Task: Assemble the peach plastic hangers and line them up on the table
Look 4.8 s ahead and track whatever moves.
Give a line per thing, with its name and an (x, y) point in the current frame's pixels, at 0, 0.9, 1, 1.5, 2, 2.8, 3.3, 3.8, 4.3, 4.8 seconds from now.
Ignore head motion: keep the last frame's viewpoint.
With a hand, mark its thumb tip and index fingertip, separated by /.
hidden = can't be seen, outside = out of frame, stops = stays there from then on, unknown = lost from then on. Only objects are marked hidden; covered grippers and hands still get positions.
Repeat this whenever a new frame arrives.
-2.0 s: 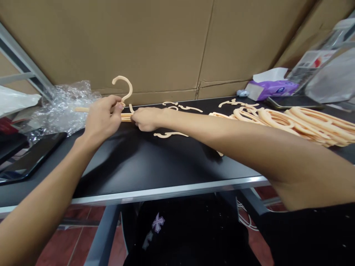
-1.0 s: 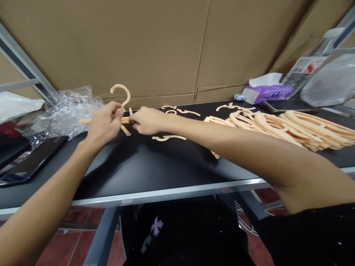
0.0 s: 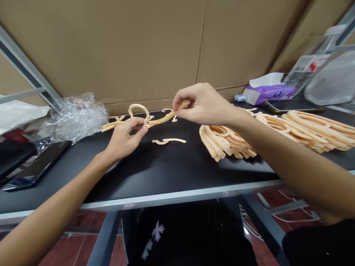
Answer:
peach plastic hanger body with hook: (145, 124) (151, 127) (152, 126) (152, 128) (151, 131) (151, 129) (159, 132) (159, 131) (158, 134) (158, 136)
peach plastic hanger arm: (168, 117) (171, 121) (172, 120) (172, 120) (173, 121) (172, 112) (187, 117) (185, 120) (184, 127) (183, 126)
left hand: (149, 128)/(148, 126) (152, 133)/(155, 128) (152, 133)/(155, 129) (154, 133)/(154, 133) (154, 134)/(155, 132) (155, 132)/(155, 135) (157, 136)/(163, 134) (156, 136)/(158, 134) stops
right hand: (178, 111)/(173, 113) (180, 116)/(177, 118) (180, 116)/(178, 118) (180, 116)/(177, 118) (181, 115)/(178, 118) (164, 118)/(164, 120) (169, 126)/(166, 130) (168, 127)/(164, 131) (168, 129)/(161, 133) (169, 129)/(160, 133)

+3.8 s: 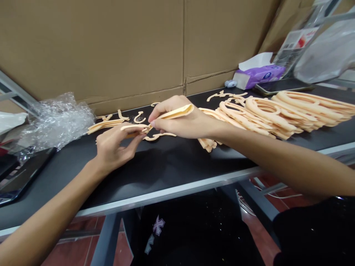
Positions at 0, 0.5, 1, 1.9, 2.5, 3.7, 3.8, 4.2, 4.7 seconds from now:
peach plastic hanger body with hook: (145, 128) (145, 131) (146, 134) (148, 129) (145, 127) (128, 123) (130, 124) (129, 126) (129, 131)
peach plastic hanger arm: (172, 114) (172, 121) (171, 120) (169, 115) (170, 106) (148, 127) stops
small peach hanger extension piece: (160, 135) (160, 135) (160, 135) (160, 135) (160, 135) (159, 139) (159, 140) (157, 128) (168, 109)
left hand: (144, 134)/(145, 132) (143, 135)/(145, 133) (143, 135)/(144, 133) (145, 134)/(147, 134) (143, 131)/(143, 131) (131, 125)/(131, 123) (131, 126)/(132, 125) (131, 128)/(132, 128) (132, 130)/(132, 129)

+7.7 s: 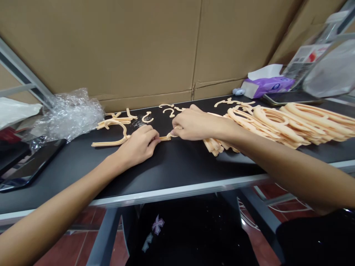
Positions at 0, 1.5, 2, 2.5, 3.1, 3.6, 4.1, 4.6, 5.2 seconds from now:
peach plastic hanger body with hook: (126, 139) (125, 140) (124, 138) (126, 138) (125, 139) (125, 140) (124, 115) (107, 109) (122, 111)
peach plastic hanger arm: (156, 139) (157, 138) (158, 137) (158, 139) (159, 140) (158, 139) (146, 117) (134, 113) (147, 122)
small peach hanger extension piece: (172, 134) (171, 133) (171, 132) (170, 134) (171, 135) (170, 135) (174, 109) (176, 105) (149, 109)
left hand: (157, 139)/(158, 143) (156, 139)/(156, 143) (158, 139)/(157, 143) (160, 139)/(159, 142) (159, 140)/(159, 143) (160, 139)/(158, 142) (157, 136)/(159, 137) (143, 107)/(144, 114) (155, 119)/(153, 128)
right hand: (173, 131)/(180, 135) (173, 130)/(178, 134) (172, 131)/(176, 134) (172, 131)/(176, 136) (172, 133)/(177, 138) (172, 130)/(179, 136) (177, 110)/(181, 114) (172, 105)/(173, 104) (162, 115)/(165, 119)

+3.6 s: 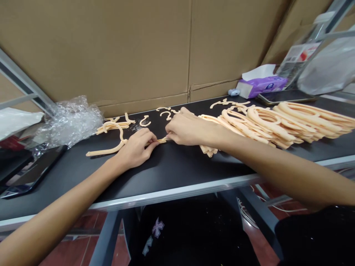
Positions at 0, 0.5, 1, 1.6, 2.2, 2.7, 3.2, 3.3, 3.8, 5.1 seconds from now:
peach plastic hanger body with hook: (123, 144) (121, 121) (104, 116) (119, 117) (135, 104) (124, 117) (122, 112) (119, 112) (129, 119) (141, 132)
peach plastic hanger arm: (155, 143) (142, 121) (130, 119) (143, 127) (152, 118) (147, 131) (125, 138) (120, 139) hidden hidden
small peach hanger extension piece: (167, 138) (169, 113) (171, 109) (144, 114) (164, 115) (154, 132) hidden hidden hidden hidden
left hand: (157, 142)/(155, 145) (153, 140)/(156, 140) (139, 112)/(140, 119) (150, 124)/(149, 132) (137, 114)/(137, 119) (142, 121)/(144, 124) (130, 124)/(139, 118) (132, 120)/(137, 119) (139, 121)/(132, 118) (149, 136)/(144, 141)
right hand: (169, 133)/(176, 138) (172, 113)/(176, 118) (166, 109)/(168, 108) (157, 120)/(160, 122) (166, 120)/(167, 125) (161, 118)/(165, 124) (186, 97)/(187, 103) (187, 98)/(188, 103) (187, 107)/(183, 106) (187, 116)/(184, 115)

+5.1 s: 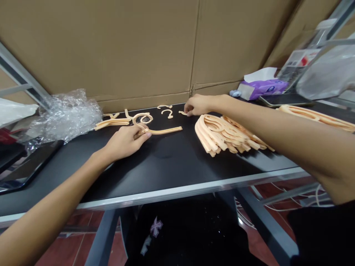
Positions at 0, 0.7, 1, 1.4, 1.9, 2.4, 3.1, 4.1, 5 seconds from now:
peach plastic hanger body with hook: (142, 129) (138, 129) (136, 130) (133, 131) (127, 138) (123, 142) (130, 142) (131, 142) (133, 140)
peach plastic hanger arm: hidden hidden hidden hidden hidden (103, 148) (112, 152) (113, 150) (116, 144)
small peach hanger extension piece: (185, 113) (184, 91) (175, 106) (178, 115) (177, 115) (178, 117) (176, 137) (178, 138) (180, 137)
left hand: (150, 134)/(144, 139) (147, 130)/(137, 140) (146, 131)/(136, 140) (142, 132)/(133, 128) (138, 133)/(136, 124) (160, 134)/(158, 136) (164, 142)/(166, 146) stops
right hand: (188, 115)/(185, 114) (185, 90)/(183, 93) (181, 103)/(174, 108) (179, 118)/(178, 121) (179, 116)/(181, 121) (181, 114)/(183, 119) (181, 132)/(183, 139) (183, 135)/(186, 143) (186, 133)/(187, 143)

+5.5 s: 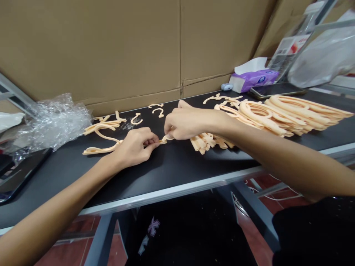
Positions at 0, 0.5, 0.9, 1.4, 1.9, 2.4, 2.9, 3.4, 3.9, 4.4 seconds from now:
peach plastic hanger body with hook: (121, 143) (122, 144) (120, 142) (107, 137) (115, 140) (133, 129) (137, 126) (139, 123) (137, 84) (139, 122)
peach plastic hanger arm: (103, 151) (102, 154) (101, 152) (90, 150) (97, 153) (114, 141) (126, 131) (127, 135) (119, 102) (114, 104)
small peach hanger extension piece: (167, 137) (168, 140) (165, 139) (160, 120) (169, 93) (165, 95) (160, 114) (166, 126) (170, 101) (170, 117)
left hand: (156, 143)/(158, 146) (156, 143)/(159, 146) (157, 141)/(156, 144) (144, 126)/(147, 128) (148, 124)/(153, 123) (138, 124)/(141, 120) (130, 117)/(131, 119) (130, 109)/(131, 114) (131, 108)/(134, 120) (130, 108)/(134, 114)
right hand: (175, 133)/(179, 141) (176, 133)/(178, 142) (171, 132)/(174, 138) (161, 115)/(157, 117) (153, 110)/(161, 119) (166, 111)/(173, 120) (170, 122)/(176, 130) (165, 129)/(172, 135) (164, 108)/(162, 112) (167, 127)/(163, 129)

